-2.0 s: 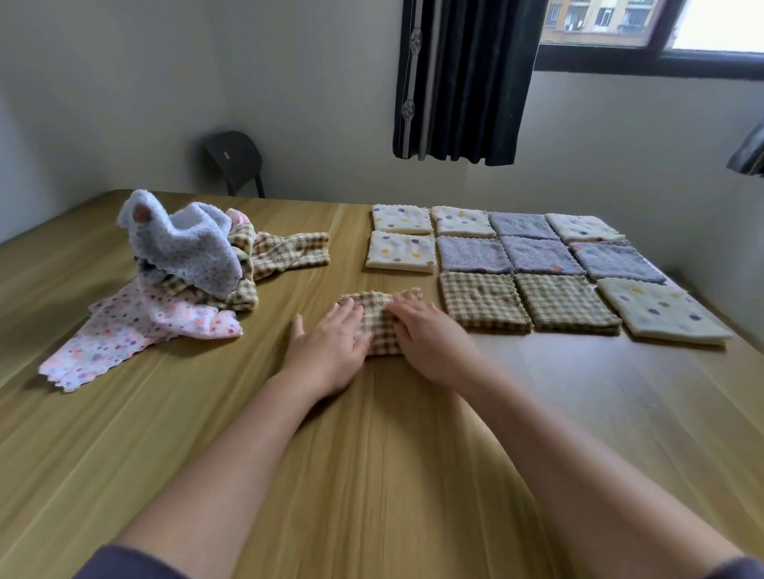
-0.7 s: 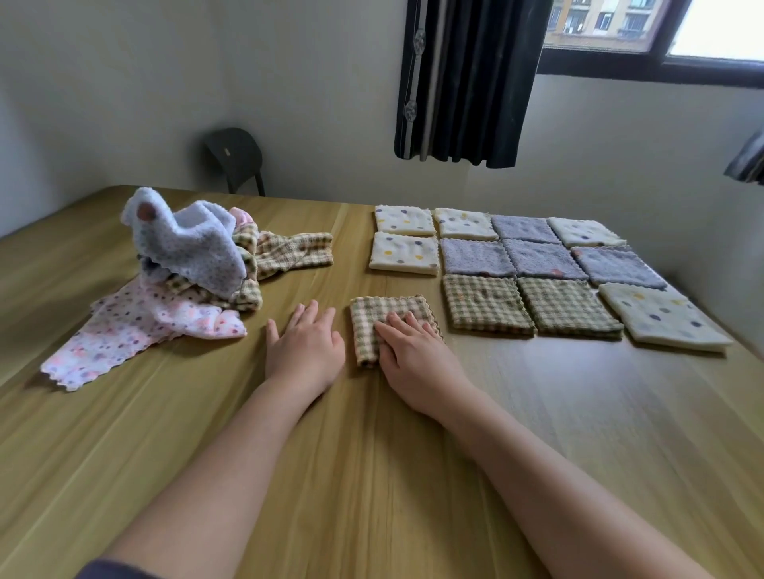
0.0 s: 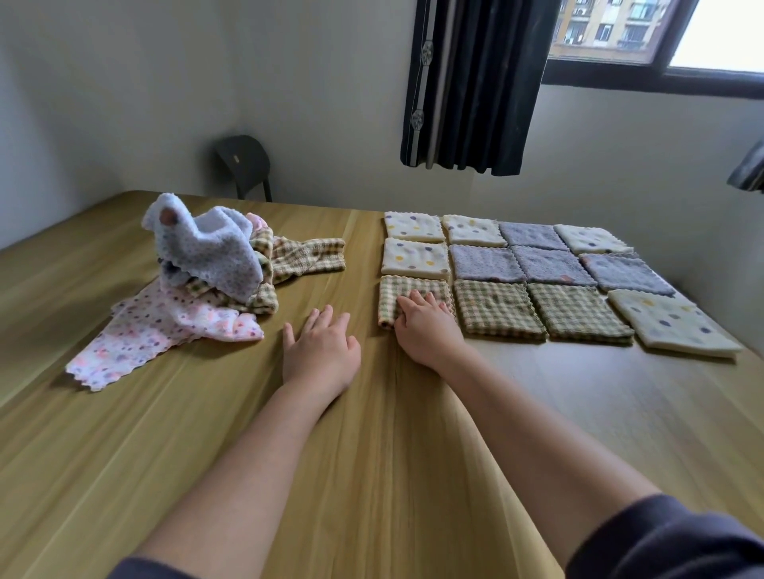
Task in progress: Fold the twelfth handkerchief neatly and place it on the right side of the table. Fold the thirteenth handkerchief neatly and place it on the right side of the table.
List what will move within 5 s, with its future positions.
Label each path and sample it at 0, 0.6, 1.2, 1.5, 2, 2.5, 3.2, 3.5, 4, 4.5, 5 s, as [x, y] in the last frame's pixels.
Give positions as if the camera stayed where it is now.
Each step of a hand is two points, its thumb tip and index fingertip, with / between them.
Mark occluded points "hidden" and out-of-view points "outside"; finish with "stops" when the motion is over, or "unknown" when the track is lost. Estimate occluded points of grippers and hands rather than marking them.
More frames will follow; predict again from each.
lavender dotted handkerchief: [208, 247] [208, 247] [202, 245] [200, 243] [325, 288] [447, 360] [438, 374] [428, 382] [425, 383] [427, 381] [443, 384]
left hand: [347, 330]/[345, 305] [279, 315]/[279, 294] [243, 320]/[230, 282] [244, 318]/[233, 280] [303, 309]/[290, 274] [413, 354]/[417, 349] [391, 382]/[397, 362] [389, 346]/[382, 343] [353, 341]/[330, 307] [420, 402]/[415, 356] [416, 389]/[411, 382]
right hand: [400, 314]/[399, 297] [364, 298]/[361, 271] [236, 248]/[238, 246] [249, 234]/[246, 233] [385, 295]/[383, 309] [491, 342]/[481, 342] [488, 365]/[486, 367] [510, 349]/[506, 357] [532, 338]/[528, 325] [507, 408]/[454, 392] [529, 408]/[539, 417]

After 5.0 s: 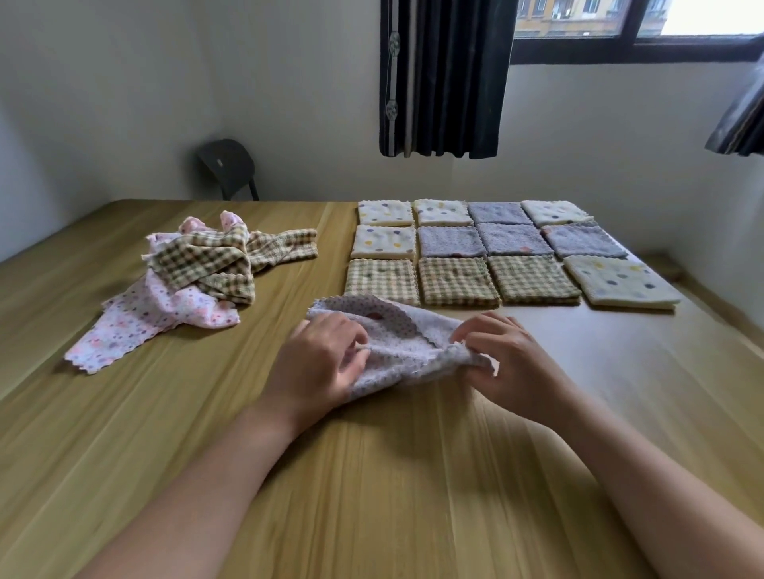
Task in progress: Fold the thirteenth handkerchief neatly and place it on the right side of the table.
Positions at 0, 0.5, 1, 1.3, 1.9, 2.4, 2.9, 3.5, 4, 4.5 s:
lavender dotted handkerchief: [392, 344] [400, 342] [403, 342] [416, 369] [417, 356] [407, 349] [407, 362] [410, 353] [408, 354] [415, 360]
left hand: [368, 351]/[364, 345] [407, 395]/[403, 348] [354, 368]/[367, 370] [351, 390]/[363, 411] [363, 373]/[379, 377] [309, 321]/[316, 318] [316, 323]/[320, 331] [325, 304]/[323, 307] [365, 318]/[359, 291] [397, 358]/[388, 322]
right hand: [467, 360]/[473, 365] [452, 355]/[462, 368] [462, 350]/[460, 376] [457, 338]/[460, 365] [395, 406]/[401, 351] [473, 335]/[480, 343] [477, 330]/[477, 335] [489, 317]/[492, 326] [446, 338]/[450, 307] [441, 358]/[429, 331]

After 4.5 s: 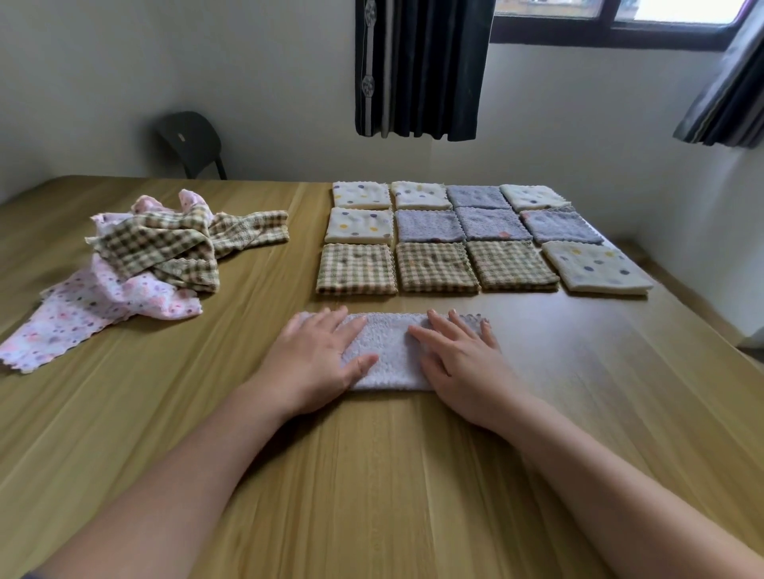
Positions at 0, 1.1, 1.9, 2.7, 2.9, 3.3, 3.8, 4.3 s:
lavender dotted handkerchief: [392, 351] [380, 373] [405, 351] [408, 344] [409, 345] [401, 345] [403, 344] [391, 348]
left hand: [372, 351]/[364, 311] [347, 357]/[339, 368] [354, 389]/[368, 346] [370, 313]/[364, 330] [371, 312]/[364, 325] [374, 312]/[362, 318] [388, 336]/[382, 302] [372, 327]/[356, 303]
right hand: [419, 349]/[406, 320] [402, 406]/[361, 365] [424, 341]/[405, 335] [446, 317]/[450, 326] [443, 318]/[453, 323] [414, 326]/[411, 320] [407, 341]/[416, 303] [444, 309]/[434, 313]

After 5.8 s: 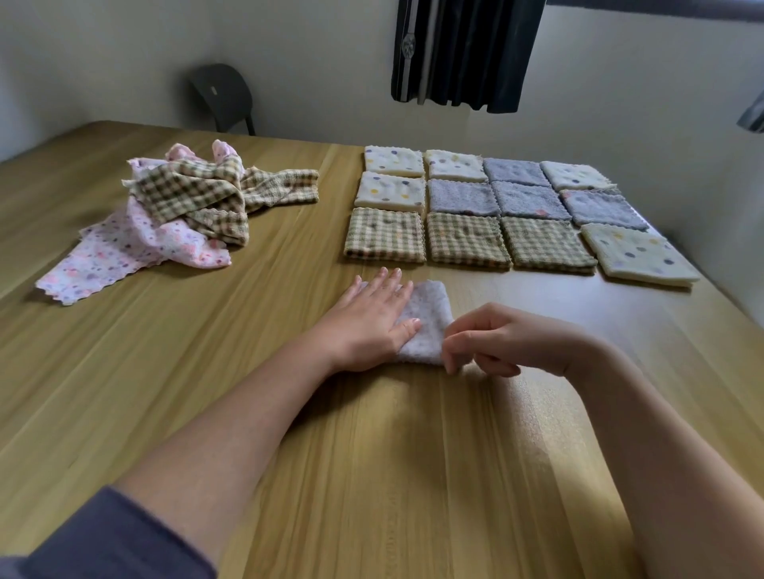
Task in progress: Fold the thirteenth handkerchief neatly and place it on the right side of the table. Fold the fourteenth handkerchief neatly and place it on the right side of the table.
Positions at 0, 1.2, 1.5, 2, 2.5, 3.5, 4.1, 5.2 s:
lavender dotted handkerchief: [408, 322] [396, 321] [396, 324] [398, 324] [398, 325] [415, 323] [654, 323] hidden
left hand: [416, 317]/[409, 276] [356, 352]/[361, 335] [369, 363]/[364, 355] [370, 361]/[362, 369] [367, 354]/[361, 352] [337, 299]/[334, 283] [343, 304]/[336, 277] [209, 249]/[200, 220]
right hand: [442, 347]/[451, 373] [399, 315]/[392, 284] [408, 315]/[391, 284] [409, 312]/[388, 293] [411, 311]/[388, 292] [383, 351]/[363, 315] [617, 318]/[609, 295] [261, 225]/[257, 201]

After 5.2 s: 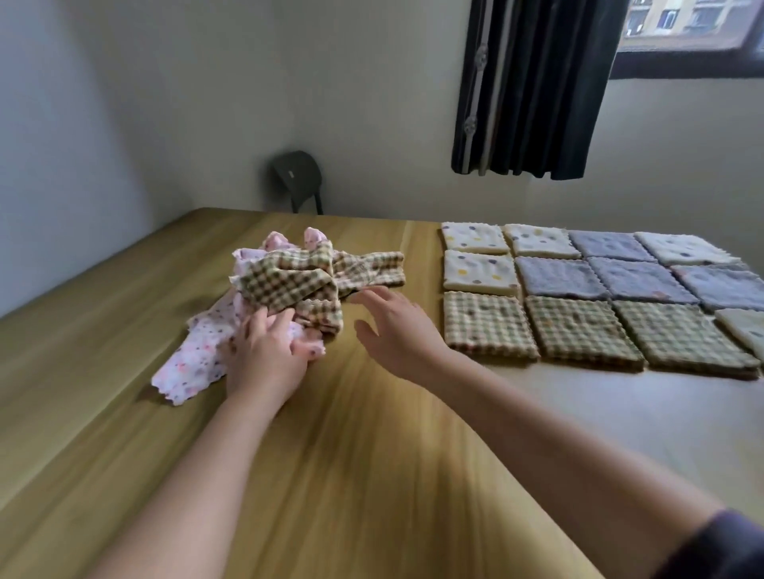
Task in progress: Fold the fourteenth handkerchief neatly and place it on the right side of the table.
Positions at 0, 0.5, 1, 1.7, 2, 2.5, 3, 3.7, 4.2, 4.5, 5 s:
brown checkered handkerchief: [294, 284] [295, 252] [500, 380] [543, 505] [608, 548] [584, 519] [567, 521] [573, 535] [564, 508] [556, 487] [529, 423]
left hand: [297, 337]/[289, 307] [282, 337]/[263, 309] [452, 368]/[452, 359] [427, 403]/[421, 377] [532, 470]/[540, 470] [513, 455]/[517, 450] [512, 464]/[496, 406] outside/[522, 561] outside/[510, 574] [453, 514]/[460, 520] [432, 366]/[434, 385]
right hand: [354, 316]/[348, 290] [329, 227]/[324, 229] [521, 332]/[504, 339] [591, 499]/[569, 460] [627, 446]/[630, 435] [602, 455]/[593, 450] outside/[553, 471] outside/[600, 480] outside [671, 532]/[671, 538] [631, 390]/[652, 421]

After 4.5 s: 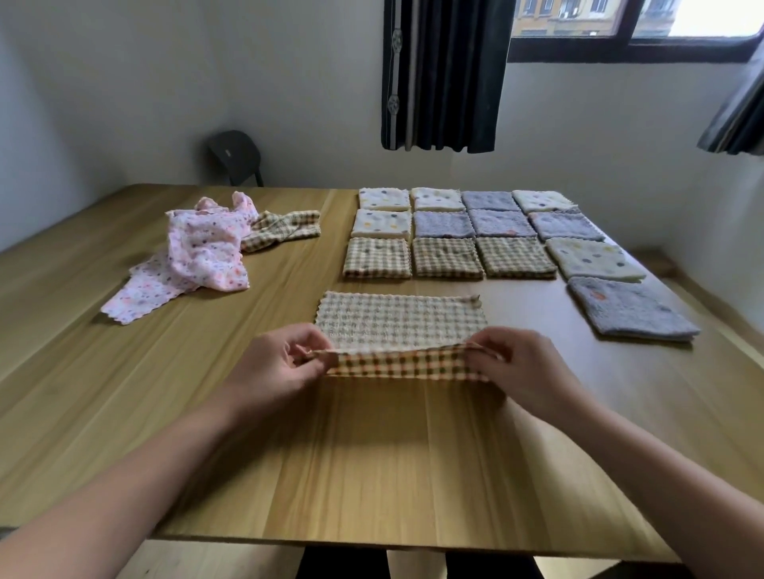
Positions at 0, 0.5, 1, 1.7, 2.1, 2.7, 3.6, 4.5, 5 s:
brown checkered handkerchief: [400, 338] [405, 318] [405, 322] [405, 324] [399, 324] [416, 327] [404, 332] [410, 330] [412, 331]
left hand: [332, 359]/[332, 356] [335, 284]/[337, 298] [343, 282]/[335, 270] [403, 323]/[399, 289] [379, 306]/[359, 284] [389, 342]/[383, 345] [381, 332]/[395, 336] [377, 303]/[365, 293] [421, 328]/[424, 294]
right hand: [466, 354]/[461, 354] [471, 288]/[479, 304] [468, 289]/[471, 282] [422, 317]/[424, 289] [421, 320]/[417, 329] [437, 362]/[396, 324] [421, 344]/[413, 328] [435, 306]/[442, 306] [453, 310]/[454, 321]

